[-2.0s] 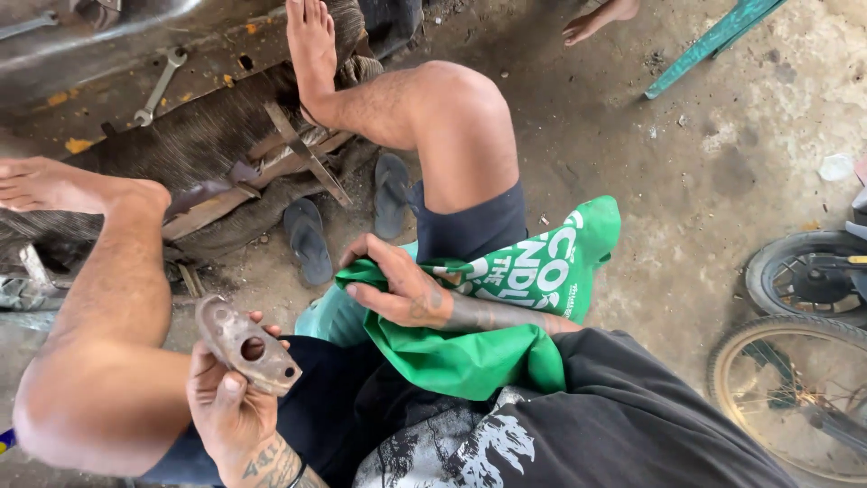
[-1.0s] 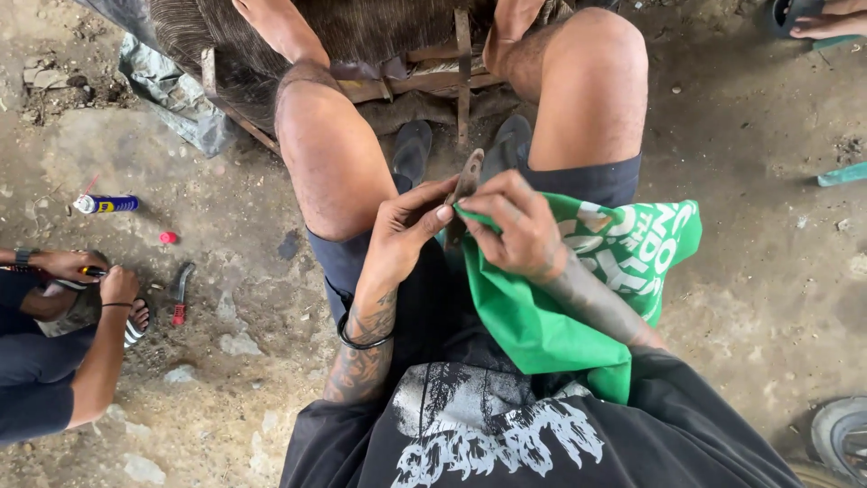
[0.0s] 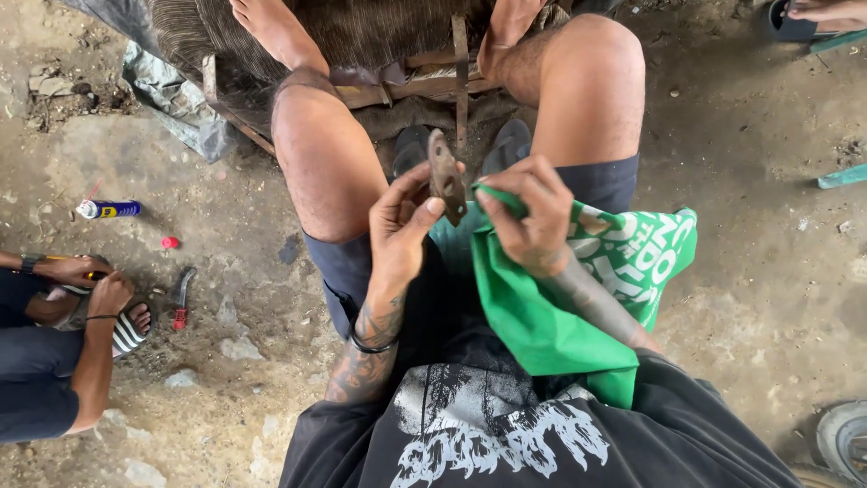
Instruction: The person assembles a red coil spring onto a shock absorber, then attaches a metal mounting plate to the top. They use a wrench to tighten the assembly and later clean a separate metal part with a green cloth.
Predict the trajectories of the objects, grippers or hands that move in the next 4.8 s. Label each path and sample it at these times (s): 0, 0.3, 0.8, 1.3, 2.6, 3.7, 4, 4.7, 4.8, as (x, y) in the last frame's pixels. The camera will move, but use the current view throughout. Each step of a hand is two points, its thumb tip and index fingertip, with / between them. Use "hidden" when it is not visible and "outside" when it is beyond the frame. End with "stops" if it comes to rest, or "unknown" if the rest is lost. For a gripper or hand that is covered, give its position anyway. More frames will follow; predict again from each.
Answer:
metal mounting plate with holes: (446, 178) (415, 172) (423, 177) (437, 177) (461, 197) (445, 192) (445, 194) (459, 207) (461, 208)
left hand: (446, 202)/(436, 168) (411, 195)/(404, 165) (414, 197)/(413, 166) (433, 202)/(425, 174) (444, 199)/(447, 180) (428, 196)/(432, 176) (427, 199)/(431, 178) (449, 203)/(452, 185) (448, 203)/(452, 185)
right hand: (476, 194)/(477, 187) (468, 191)/(465, 186) (467, 205)/(470, 200) (465, 206)/(463, 210) (481, 181)/(483, 179) (468, 209)/(450, 188) (474, 208)/(464, 164) (478, 193)/(480, 193) (479, 194)/(482, 196)

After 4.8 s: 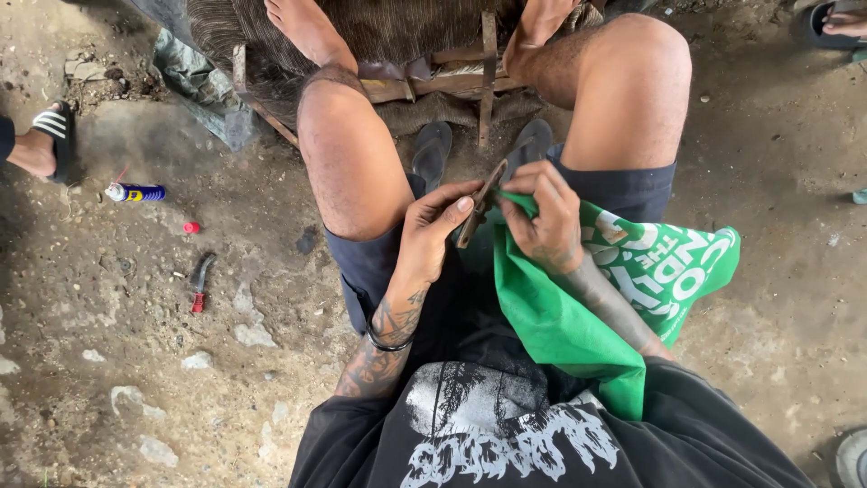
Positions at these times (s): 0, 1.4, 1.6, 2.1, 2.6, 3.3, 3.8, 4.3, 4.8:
left hand: (470, 198)/(475, 180) (481, 205)/(484, 189) stops

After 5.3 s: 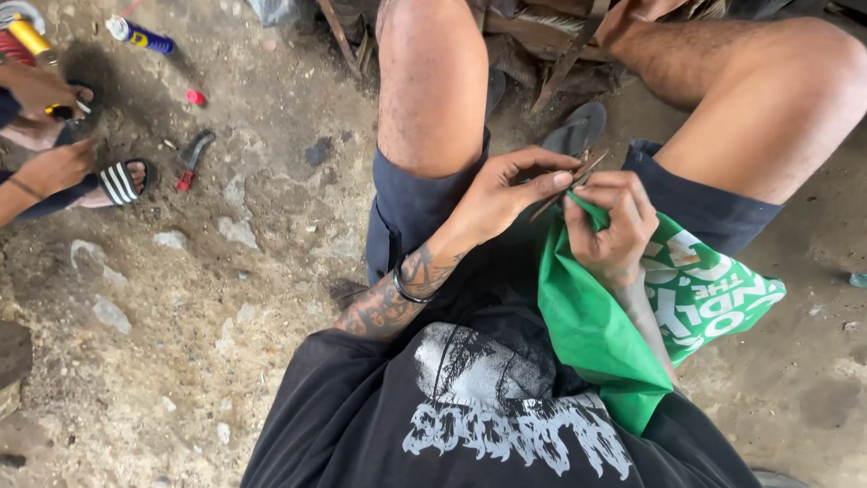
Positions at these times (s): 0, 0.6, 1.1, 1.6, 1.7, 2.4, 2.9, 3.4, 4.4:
metal mounting plate with holes: (569, 184) (566, 184) (572, 181) (576, 178) (577, 177) (570, 181) (564, 188) (544, 183) (541, 184)
green cloth with white lettering: (637, 305) (632, 303) (639, 307) (644, 306) (649, 304) stops
left hand: (569, 176)/(574, 157) (566, 173)/(575, 153) (565, 178)/(575, 158) (568, 176)/(576, 155) (568, 177)/(577, 156) (563, 177)/(572, 159) (561, 179)/(566, 164) (539, 179)/(546, 165) (535, 178)/(544, 160)
right hand: (582, 184)/(587, 186) (587, 175)/(591, 177) (577, 183)/(587, 182) (583, 179)/(588, 179) (595, 168)/(604, 169) (585, 176)/(590, 175) (597, 165)/(601, 164) (605, 161)/(609, 159) (587, 178)/(593, 171)

